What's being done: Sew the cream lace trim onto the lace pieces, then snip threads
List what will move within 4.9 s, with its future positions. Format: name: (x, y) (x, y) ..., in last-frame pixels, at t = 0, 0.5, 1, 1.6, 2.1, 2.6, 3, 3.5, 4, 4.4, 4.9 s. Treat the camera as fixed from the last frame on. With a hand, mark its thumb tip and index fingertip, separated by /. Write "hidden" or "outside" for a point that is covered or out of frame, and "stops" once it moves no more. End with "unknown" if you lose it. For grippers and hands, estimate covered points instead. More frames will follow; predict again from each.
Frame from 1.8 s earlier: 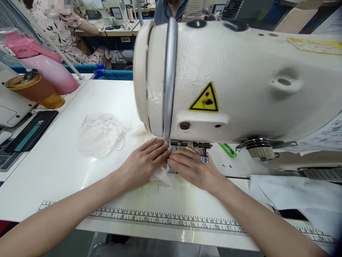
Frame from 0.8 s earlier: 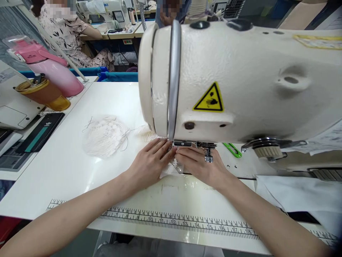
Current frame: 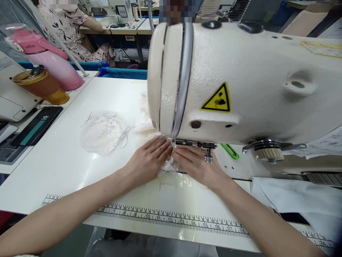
cream lace piece with trim: (169, 163) (165, 163) (166, 162) (165, 160) (165, 157) (165, 158) (166, 158) (167, 153) (167, 148) (163, 140) (168, 148)
left hand: (164, 159)/(172, 148) (161, 156)/(170, 145) (162, 157)/(169, 144) (161, 157)/(168, 143) (166, 160)/(165, 137) (161, 157)/(169, 149) (162, 158)/(169, 149) (166, 161)/(170, 149) (166, 160)/(171, 148) (167, 157)/(172, 147) (166, 157)/(168, 154)

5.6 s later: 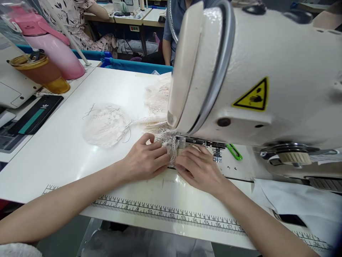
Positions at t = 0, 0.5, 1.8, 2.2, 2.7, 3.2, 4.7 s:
cream lace piece with trim: (169, 145) (167, 143) (168, 156) (171, 155) (173, 154) (175, 151) (163, 130)
left hand: (168, 157)/(164, 160) (168, 157)/(160, 166) (165, 162)/(176, 144) (167, 163)/(177, 144) (167, 162)/(177, 145) (171, 161)/(179, 150) (165, 150)/(174, 144)
right hand: (178, 162)/(176, 163) (175, 166)/(173, 169) (177, 163)/(172, 167) (182, 160)/(177, 164) (186, 155)/(183, 158) (186, 153)/(184, 153) (183, 150)/(178, 149)

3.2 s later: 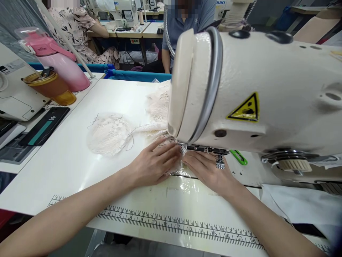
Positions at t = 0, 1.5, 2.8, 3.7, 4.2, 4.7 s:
cream lace piece with trim: (177, 157) (165, 137) (164, 135) (164, 133) (163, 132) (159, 136)
left hand: (174, 168)/(182, 156) (167, 157)/(177, 150) (171, 157)/(177, 147) (173, 157)/(176, 146) (174, 157)/(176, 144) (127, 132)/(129, 131)
right hand: (189, 159)/(186, 159) (185, 156)/(181, 155) (183, 160)/(179, 150) (182, 160)/(178, 149) (188, 158)/(184, 153) (189, 157)/(187, 153)

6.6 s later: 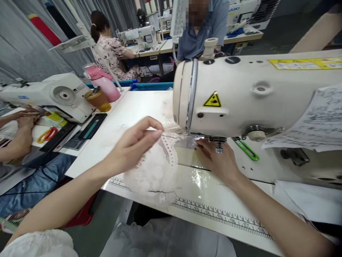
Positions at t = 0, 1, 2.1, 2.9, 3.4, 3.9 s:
cream lace piece with trim: (153, 170) (180, 170) (180, 170) (177, 152) (184, 146) (181, 150)
left hand: (161, 131)/(162, 135) (191, 157)/(191, 146) (192, 155)/(192, 145) (170, 161)/(169, 163) (192, 159)/(185, 161) (179, 156)/(182, 162)
right hand: (199, 146)/(196, 142) (201, 148)/(193, 148) (203, 149)/(193, 144) (195, 160)/(188, 155) (192, 162)/(192, 159) (203, 162)/(191, 158)

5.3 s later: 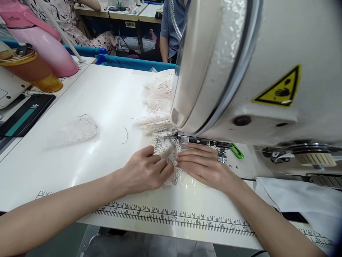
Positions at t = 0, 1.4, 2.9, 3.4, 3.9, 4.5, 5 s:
cream lace piece with trim: (168, 152) (175, 155) (172, 156) (175, 153) (175, 153) (172, 148) (171, 149)
left hand: (166, 159)/(165, 167) (174, 163)/(182, 153) (165, 156)/(175, 144) (171, 159)/(178, 146) (169, 156)/(181, 149) (164, 153)/(174, 146) (163, 154)/(174, 145)
right hand: (186, 165)/(177, 166) (188, 157)/(181, 155) (185, 153)/(176, 153) (187, 150)/(180, 149) (187, 152)/(178, 146) (183, 154)/(174, 155) (182, 156)/(174, 158)

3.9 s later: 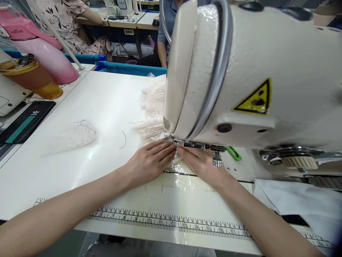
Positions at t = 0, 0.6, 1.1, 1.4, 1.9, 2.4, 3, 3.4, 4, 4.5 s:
cream lace piece with trim: (173, 157) (170, 152) (169, 153) (170, 153) (173, 153) (175, 153) (170, 153) (160, 132) stops
left hand: (167, 160)/(178, 153) (161, 157)/(172, 150) (161, 158)/(171, 149) (165, 161)/(170, 149) (169, 161)/(173, 148) stops
right hand: (185, 155)/(175, 149) (181, 158)/(172, 159) (179, 159)/(171, 162) (178, 159)/(172, 160) (182, 158)/(174, 156) (186, 153)/(181, 148) (186, 155)/(176, 153) (183, 157)/(174, 157) (180, 158)/(170, 160) (182, 157)/(173, 156)

